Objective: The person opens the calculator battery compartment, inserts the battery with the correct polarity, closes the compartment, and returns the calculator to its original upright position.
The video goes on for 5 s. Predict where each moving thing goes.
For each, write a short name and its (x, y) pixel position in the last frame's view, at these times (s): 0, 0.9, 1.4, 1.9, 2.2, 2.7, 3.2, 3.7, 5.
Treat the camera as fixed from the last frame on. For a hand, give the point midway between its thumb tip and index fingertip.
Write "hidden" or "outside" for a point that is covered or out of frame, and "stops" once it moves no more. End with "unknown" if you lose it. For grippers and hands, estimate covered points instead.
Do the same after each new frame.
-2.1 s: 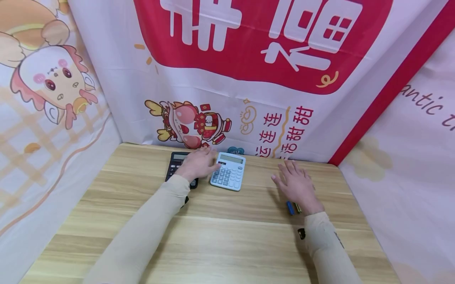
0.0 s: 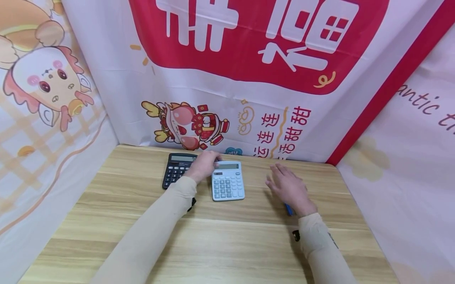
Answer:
light blue calculator: (228, 181) (229, 172) (231, 167) (234, 163) (235, 162) (235, 160) (238, 162) (241, 165) (234, 182)
left hand: (217, 163) (212, 156) (212, 154) (211, 153) (211, 155) (216, 159) (229, 163) (235, 164) (225, 175)
right hand: (265, 173) (248, 175) (242, 175) (243, 173) (245, 172) (250, 168) (250, 167) (248, 168) (235, 189)

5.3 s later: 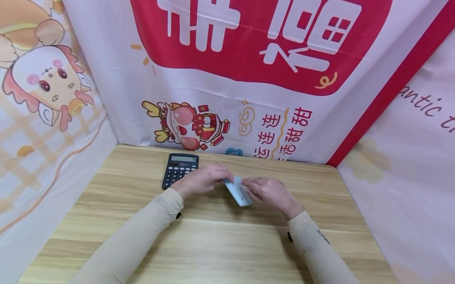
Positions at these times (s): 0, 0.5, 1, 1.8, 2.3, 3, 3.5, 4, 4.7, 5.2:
light blue calculator: (239, 191) (239, 196) (239, 198) (235, 203) stops
light blue battery cover: hidden hidden hidden (234, 190) (234, 188) (230, 188) (230, 186) (230, 184) (246, 178) (252, 180)
left hand: (225, 182) (224, 188) (224, 186) (219, 187) (223, 192) stops
right hand: (240, 187) (237, 185) (237, 187) (234, 193) (234, 193) (231, 192) (230, 191) (232, 189) (246, 182) (253, 183)

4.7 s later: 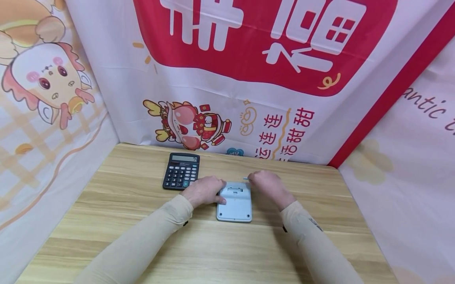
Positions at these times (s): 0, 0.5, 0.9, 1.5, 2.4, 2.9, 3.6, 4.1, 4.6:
light blue battery cover: (247, 178) (253, 180) (256, 181) (259, 183) stops
green and gold battery: (297, 209) (297, 209) (297, 209) (297, 209) (297, 209) (297, 209) (297, 207) (295, 199) (294, 196)
right hand: (248, 182) (254, 183) (256, 183) (259, 184) (282, 193) (291, 199) (294, 202) (293, 196) (294, 192)

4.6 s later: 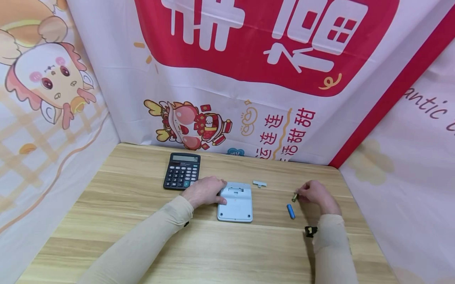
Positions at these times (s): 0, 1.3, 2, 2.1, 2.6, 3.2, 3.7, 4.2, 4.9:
green and gold battery: (295, 196) (291, 195) (283, 186) (279, 185) (264, 183) (252, 183) (244, 184) (239, 184) (236, 189)
right hand: (294, 192) (287, 196) (274, 184) (270, 183) (256, 181) (242, 181) (235, 182) (230, 183) (228, 189)

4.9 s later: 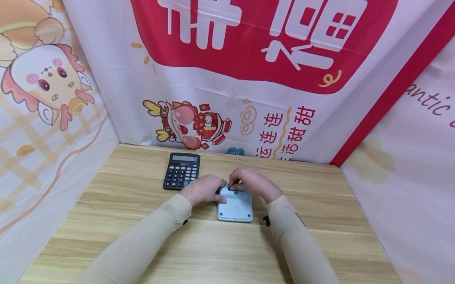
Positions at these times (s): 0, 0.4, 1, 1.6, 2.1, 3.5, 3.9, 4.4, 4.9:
right hand: (227, 189) (227, 189) (227, 187) (228, 188) (230, 188) (253, 181) stops

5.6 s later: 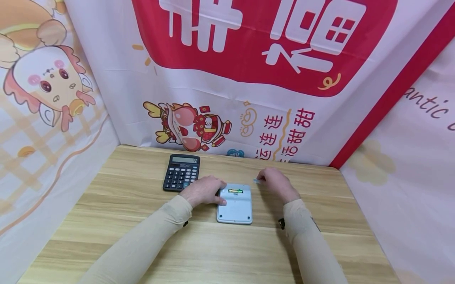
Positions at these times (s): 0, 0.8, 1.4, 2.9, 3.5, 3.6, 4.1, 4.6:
light blue battery cover: (257, 181) (251, 181) (244, 181) (233, 187) stops
right hand: (256, 182) (249, 181) (241, 182) (232, 188) (231, 193) stops

